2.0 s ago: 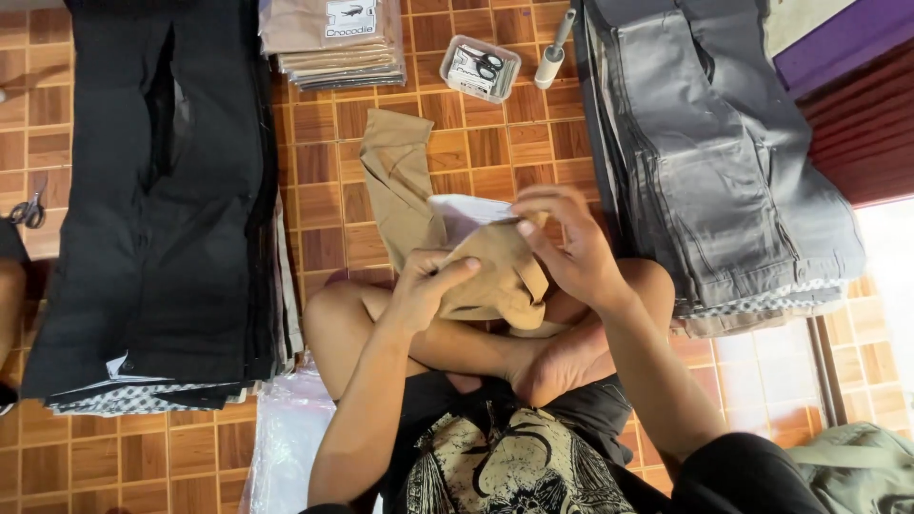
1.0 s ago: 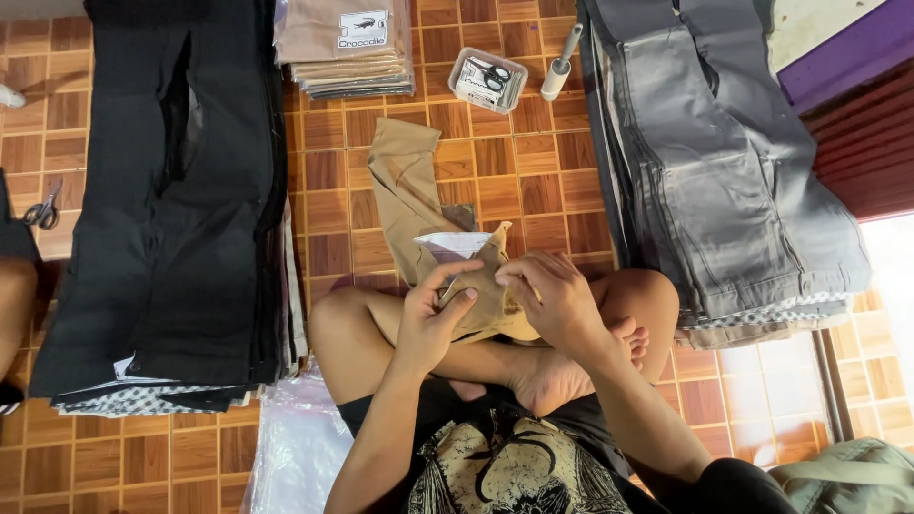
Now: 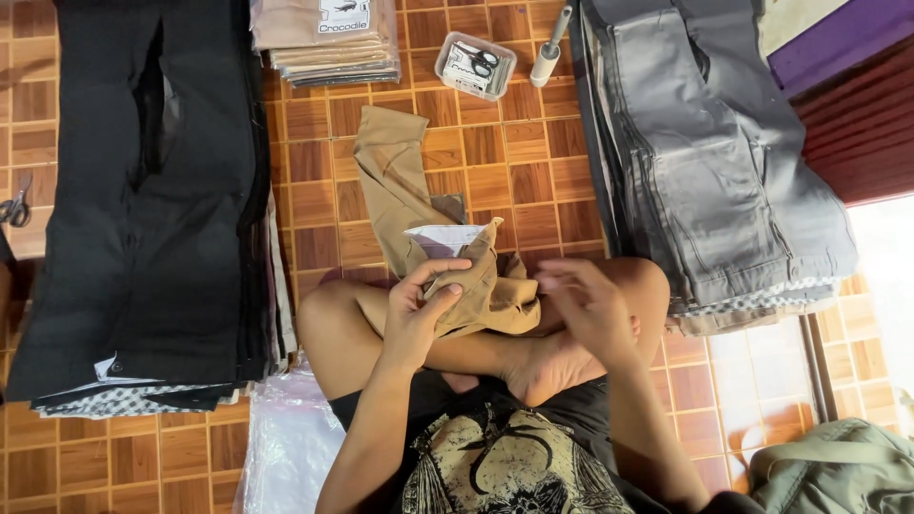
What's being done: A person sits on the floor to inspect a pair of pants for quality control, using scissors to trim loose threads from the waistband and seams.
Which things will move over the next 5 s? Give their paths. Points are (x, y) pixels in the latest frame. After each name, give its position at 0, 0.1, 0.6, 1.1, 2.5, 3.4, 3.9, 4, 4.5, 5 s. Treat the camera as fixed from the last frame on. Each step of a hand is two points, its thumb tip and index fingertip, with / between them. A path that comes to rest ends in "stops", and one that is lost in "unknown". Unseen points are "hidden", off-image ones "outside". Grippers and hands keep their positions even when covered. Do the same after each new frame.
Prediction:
khaki pants: (451, 254) (451, 252) (439, 252) (440, 252) (451, 266) (456, 263) (444, 280) (433, 267) (483, 276) (464, 252)
left hand: (459, 290)/(465, 270) (461, 294)/(468, 274) (455, 293)/(459, 271) (451, 292)/(456, 271) (446, 295)/(457, 247) (457, 304)/(456, 269) (403, 322)/(413, 287) (364, 290)/(373, 276) (465, 270)/(490, 248) (494, 274)/(482, 311)
right hand: (538, 282)/(537, 266) (508, 278)/(506, 261) (489, 283)/(485, 277) (549, 269)/(540, 282) (493, 306)/(490, 303) (665, 395)/(679, 370) (473, 274)/(471, 267) (507, 269)/(511, 271) (532, 279)/(524, 294) (520, 275)/(515, 291)

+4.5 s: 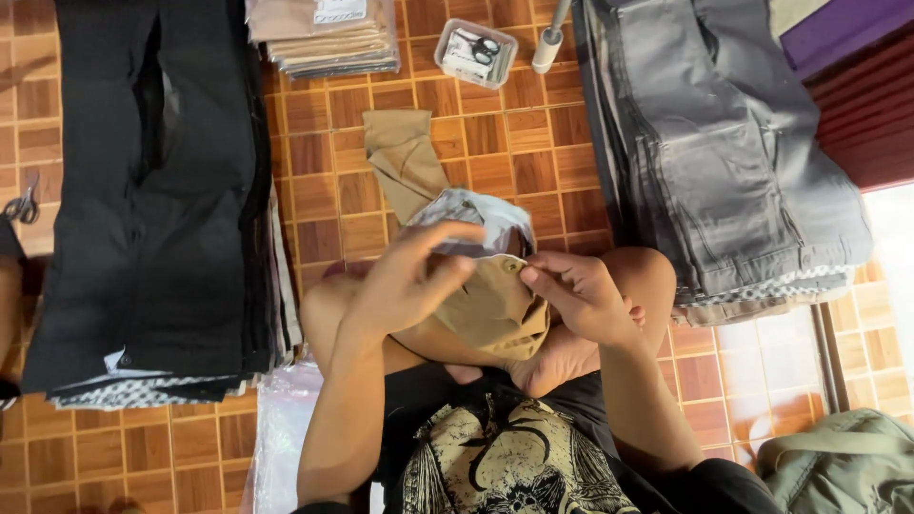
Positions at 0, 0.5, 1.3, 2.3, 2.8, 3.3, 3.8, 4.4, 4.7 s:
khaki pants: (478, 271) (459, 247) (461, 254) (475, 250) (458, 266) (451, 264) (454, 266) (452, 269) (465, 272)
left hand: (459, 267)/(485, 244) (489, 270)/(477, 308) (524, 311)/(518, 328) (456, 265)/(466, 266) (468, 292)/(456, 324) (456, 322)/(459, 295) (455, 315)/(461, 307) (467, 332)/(479, 326) (456, 319)/(470, 307)
right hand: (529, 273)/(521, 289) (517, 270)/(512, 285) (538, 247)/(536, 228) (459, 426)/(458, 422) (493, 263)/(499, 277) (495, 303)/(498, 276) (516, 285)/(511, 283) (486, 305)/(479, 305) (614, 290)/(610, 306)

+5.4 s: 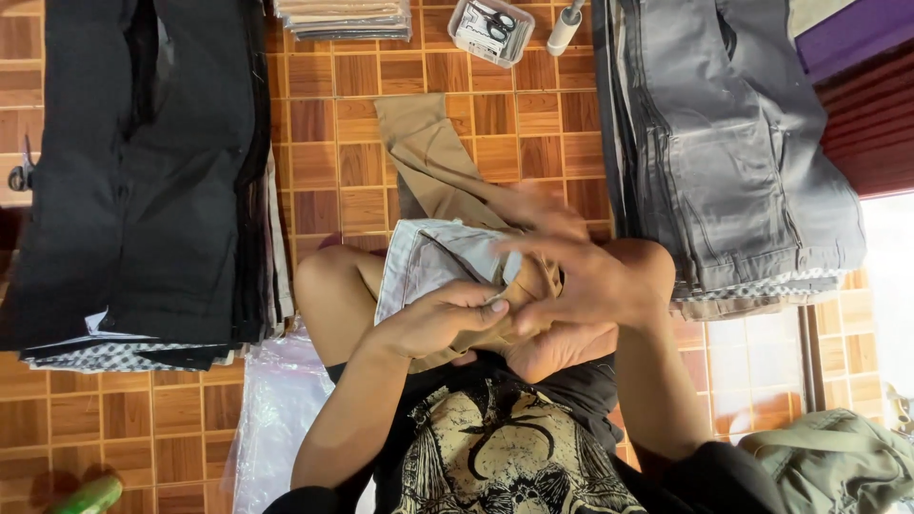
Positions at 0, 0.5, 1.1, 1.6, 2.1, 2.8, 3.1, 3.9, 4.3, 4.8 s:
khaki pants: (468, 250) (484, 259) (473, 254) (463, 253) (468, 253) (459, 260) (431, 265) (457, 271) (459, 268) (466, 233)
left hand: (501, 308)/(492, 335) (426, 362)/(434, 322) (424, 240)/(439, 224) (422, 255)/(443, 240) (432, 266)/(436, 237) (444, 278)/(451, 249) (446, 286)/(450, 261) (423, 275)/(436, 295) (315, 219)/(332, 233) (325, 220)/(350, 237)
right hand: (515, 337)/(491, 257) (560, 233)/(560, 233) (574, 195)/(585, 175) (497, 281)/(492, 280) (630, 272)/(624, 273) (607, 295)/(597, 276) (454, 263)/(440, 252) (512, 325)/(499, 275) (619, 270)/(666, 284) (585, 212)/(590, 227)

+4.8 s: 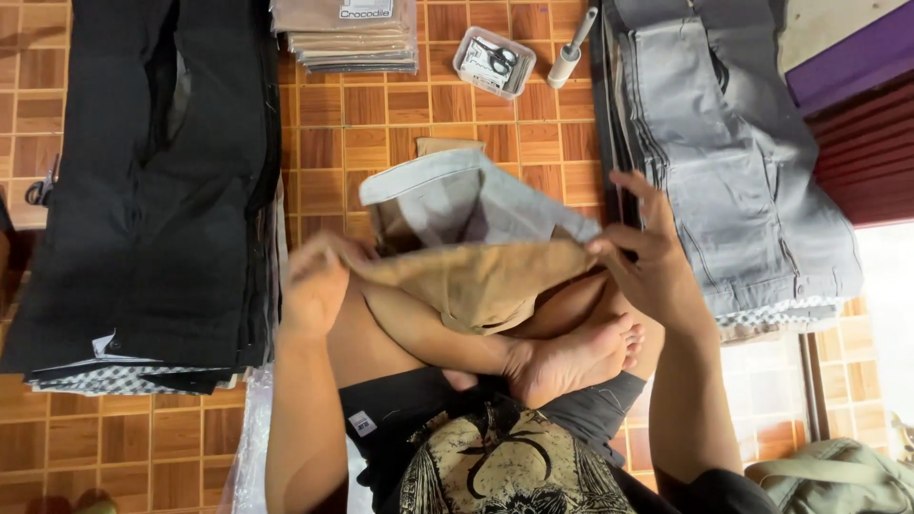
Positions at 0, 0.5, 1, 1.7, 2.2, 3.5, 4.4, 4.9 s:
khaki pants: (474, 257) (489, 281) (483, 281) (492, 281) (491, 284) (491, 292) (488, 296) (487, 300)
left hand: (338, 242)/(361, 259) (475, 367)/(453, 377) (422, 285)/(382, 265) (461, 296)/(441, 214) (455, 289)/(444, 283) (453, 270)/(450, 245) (477, 272)/(469, 267) (484, 284)/(478, 286)
right hand: (589, 239)/(594, 254) (537, 294)/(566, 233) (495, 249)/(482, 233) (582, 242)/(581, 244) (575, 237)/(573, 242) (495, 273)/(490, 243) (491, 282)/(488, 268) (495, 288)/(486, 278)

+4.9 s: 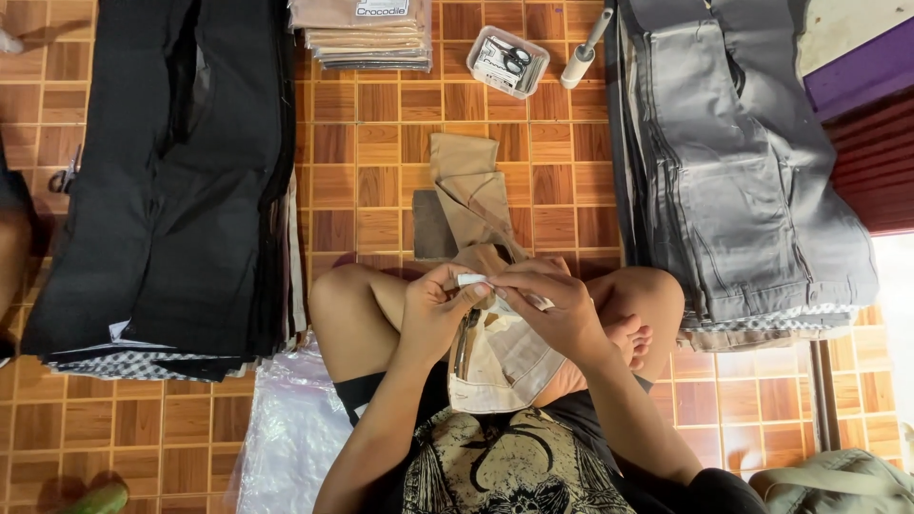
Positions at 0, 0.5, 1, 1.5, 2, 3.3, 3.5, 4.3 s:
khaki pants: (494, 303) (496, 296) (495, 277) (485, 259) (482, 281) (488, 310) stops
black-handled scissors: (511, 56) (511, 56) (511, 56) (507, 57) (550, 210) (527, 324) stops
left hand: (491, 287)/(485, 288) (480, 281)/(477, 285) (454, 288)/(454, 285) (441, 284)/(440, 281) (471, 273)/(466, 276) (496, 305)/(493, 299) stops
right hand: (502, 290)/(493, 280) (512, 261)/(508, 253) (526, 75)/(527, 70) (518, 67)/(513, 43) (560, 233)/(548, 207) (534, 343)/(522, 304) (534, 341)/(521, 303) (532, 335)/(516, 302)

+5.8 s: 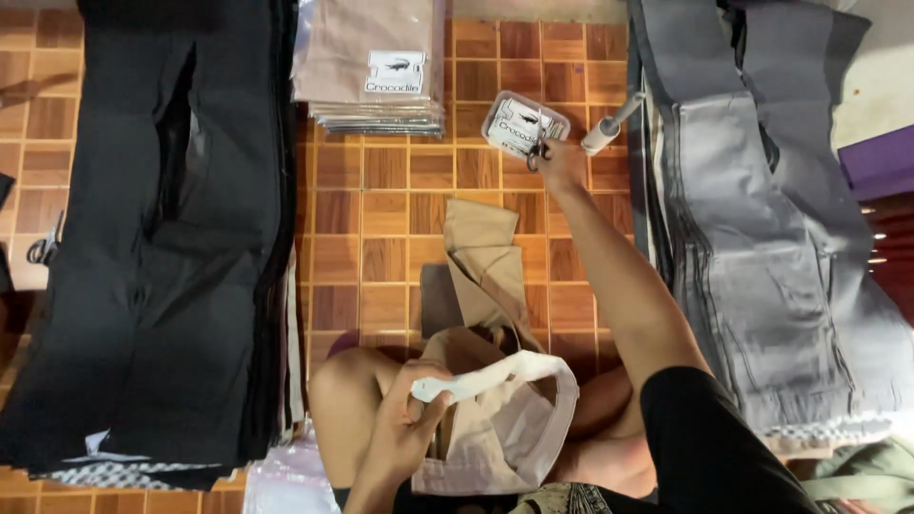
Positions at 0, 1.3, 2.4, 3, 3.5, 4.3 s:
khaki pants: (493, 364) (505, 453) (498, 455) (492, 441) (511, 449) (508, 460)
black-handled scissors: (538, 144) (545, 211) stops
left hand: (451, 403)/(447, 379) (476, 429)/(475, 432) (400, 413)/(409, 412) (473, 416)/(459, 443) (505, 463)/(498, 453) (517, 447)/(501, 449)
right hand: (536, 162)/(541, 140) (535, 424)/(528, 421) (566, 412)/(566, 433) (540, 425)/(541, 391) (578, 390)/(566, 402) (527, 471)/(523, 471)

